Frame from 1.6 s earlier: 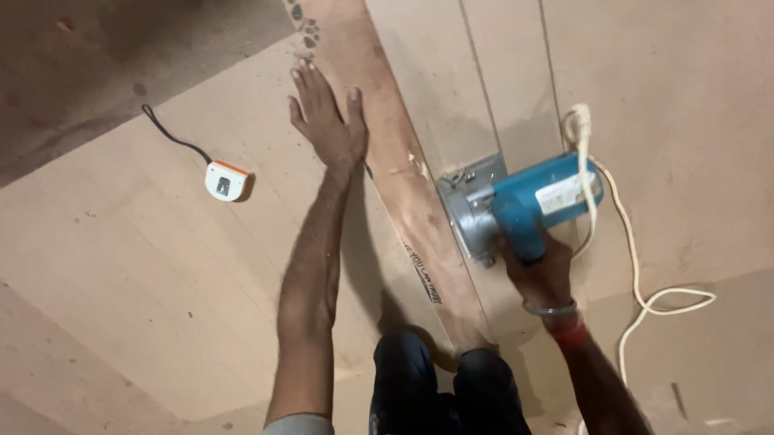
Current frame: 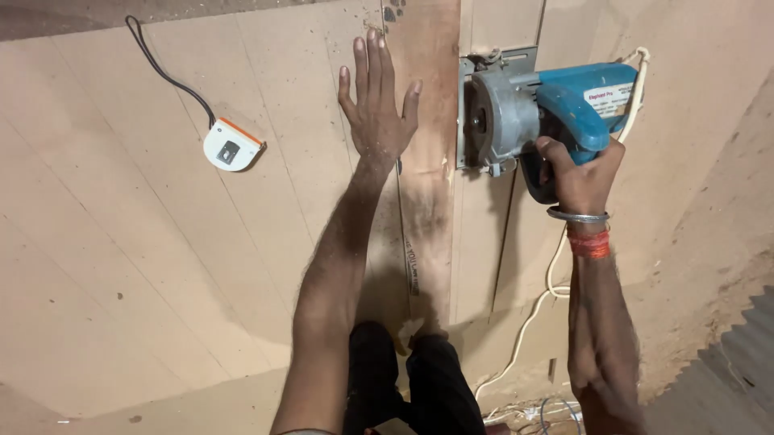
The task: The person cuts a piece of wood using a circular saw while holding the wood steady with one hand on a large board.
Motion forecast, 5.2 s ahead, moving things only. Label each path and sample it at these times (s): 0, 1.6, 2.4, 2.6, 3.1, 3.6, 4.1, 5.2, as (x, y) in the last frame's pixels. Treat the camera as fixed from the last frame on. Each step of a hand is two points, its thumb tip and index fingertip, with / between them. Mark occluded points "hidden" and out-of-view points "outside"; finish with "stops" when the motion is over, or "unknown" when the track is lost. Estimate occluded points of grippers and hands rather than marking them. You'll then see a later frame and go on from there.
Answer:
blue circular saw: (544, 115) (498, 344) (522, 288) (535, 244) (575, 107) outside (540, 294) (500, 325)
long wooden plank with printed text: (427, 163) (423, 242) (454, 226) (449, 225) (441, 177) (441, 173) (443, 192) (383, 246)
left hand: (415, 82)/(379, 44) (400, 135)/(391, 117) (422, 157)/(412, 128) (418, 156)/(411, 128) (418, 161)/(410, 134) (416, 159)/(407, 134) (416, 150)/(407, 124) (403, 219)/(365, 194)
right hand: (544, 139)/(548, 138) (487, 374)/(491, 367) (501, 318)/(509, 307) (511, 274)/(520, 261) (541, 134)/(545, 128) outside (524, 303)/(529, 285) (502, 311)/(507, 314)

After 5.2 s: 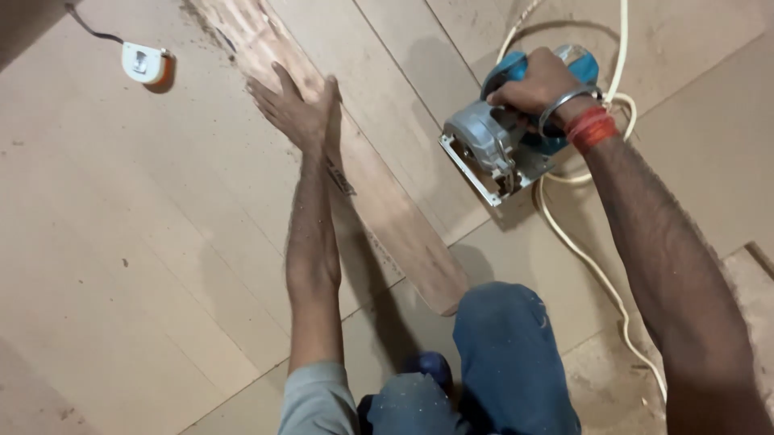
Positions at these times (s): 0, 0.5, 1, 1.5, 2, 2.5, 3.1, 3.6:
blue circular saw: (514, 127) (502, 141) (507, 182) (503, 236) (501, 234) (497, 240) (400, 37) outside
long wooden plank with printed text: (308, 97) (359, 181) stops
left hand: (335, 82)/(277, 64) (389, 206)/(364, 165) (405, 276)/(393, 236) (403, 277)/(391, 236) (401, 276)/(389, 233) (378, 233)/(368, 202) outside outside
right hand: (494, 97)/(510, 104) (493, 95)/(500, 106) (512, 168)/(518, 161) (516, 255)/(519, 232) (514, 257)/(520, 247) (506, 258)/(505, 235) (399, 75)/(401, 50) outside

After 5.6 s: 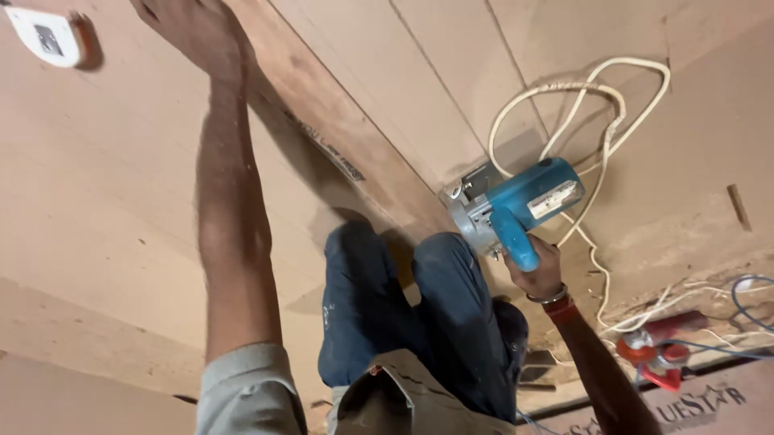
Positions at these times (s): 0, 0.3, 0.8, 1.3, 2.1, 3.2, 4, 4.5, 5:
blue circular saw: (510, 208) (490, 179) (373, 3) outside (382, 39) (497, 190) (495, 176) (491, 190) (467, 251)
long wooden plank with printed text: (296, 85) (279, 76) (255, 48) (227, 12) (223, 14) (258, 188) (315, 212) (334, 282) (334, 282)
left hand: outside outside outside outside outside (279, 110)/(210, 92) (311, 136)/(261, 113) (382, 258)/(368, 232) (385, 254)/(370, 226)
right hand: (504, 252)/(512, 243) (480, 225)/(488, 210) (354, 68)/(372, 56) outside (363, 78)/(379, 52) (493, 169)/(504, 161) (497, 160)/(517, 149) (495, 166)/(505, 167) (472, 260)/(476, 246)

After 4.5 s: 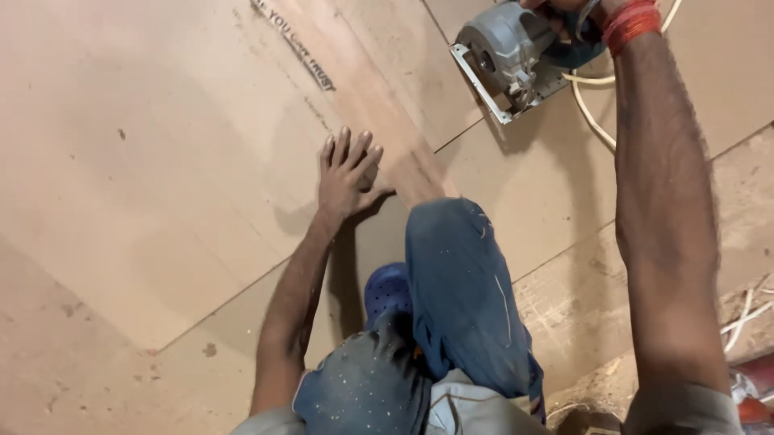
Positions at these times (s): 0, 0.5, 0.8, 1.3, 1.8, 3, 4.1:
blue circular saw: (522, 51) (501, 121) (495, 129) (495, 122) (491, 123) outside outside
left hand: (390, 191)/(376, 147) (395, 184)/(378, 137) (396, 184)/(379, 138) (394, 186)/(381, 138) (392, 185)/(379, 137) outside outside
right hand: (527, 0)/(538, 9) (509, 127)/(511, 115) (503, 143)/(505, 129) (506, 147)/(508, 137) (499, 151)/(504, 140) outside outside

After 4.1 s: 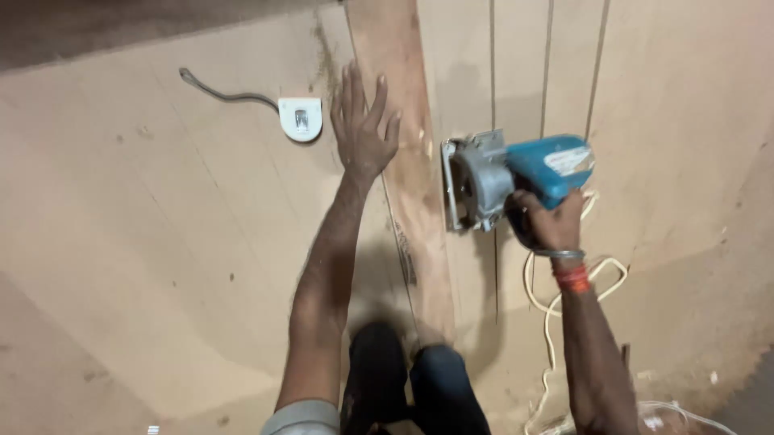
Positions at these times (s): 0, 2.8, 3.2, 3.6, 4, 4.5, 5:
blue circular saw: (514, 178) (508, 341) (505, 339) (515, 318) (522, 269) (537, 138) outside
long wooden plank with printed text: (405, 163) hidden (417, 211) (423, 202) (426, 193) (411, 175) (401, 165)
right hand: (519, 196)/(527, 181) (500, 378)/(504, 370) (498, 379)/(502, 364) (502, 354)/(509, 340) (504, 304)/(512, 292) (506, 173)/(514, 165) outside

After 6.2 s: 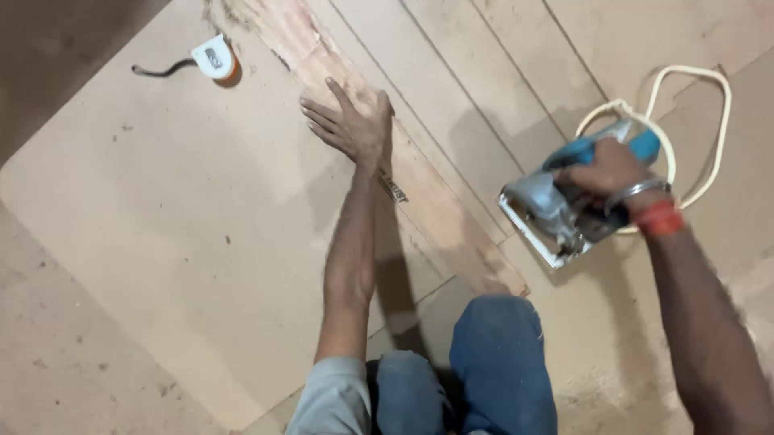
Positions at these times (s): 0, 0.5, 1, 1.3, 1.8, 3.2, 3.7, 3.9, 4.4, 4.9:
blue circular saw: (574, 193) (565, 197) (563, 197) (563, 202) (563, 199) (519, 267) (511, 274) (511, 272) (506, 272) (505, 266)
long wooden plank with printed text: (359, 121) (312, 139) (330, 154) (329, 155) (335, 154) (364, 224) stops
left hand: (381, 91)/(322, 77) (328, 109)/(273, 93) (382, 183)/(322, 166) (373, 171)/(313, 158) (381, 175)/(325, 163) (409, 302)/(397, 259) (412, 301)/(399, 258) (412, 300)/(399, 258) (411, 299)/(397, 256) (392, 260)/(384, 232)
right hand: (558, 175)/(560, 170) (555, 168)/(575, 175) (549, 165)/(572, 171) (555, 172)/(580, 174) (556, 175)/(578, 173) (530, 278)/(533, 258) (523, 292)/(527, 276) (522, 291)/(529, 276) (517, 288)/(521, 274) (511, 279)/(512, 259)

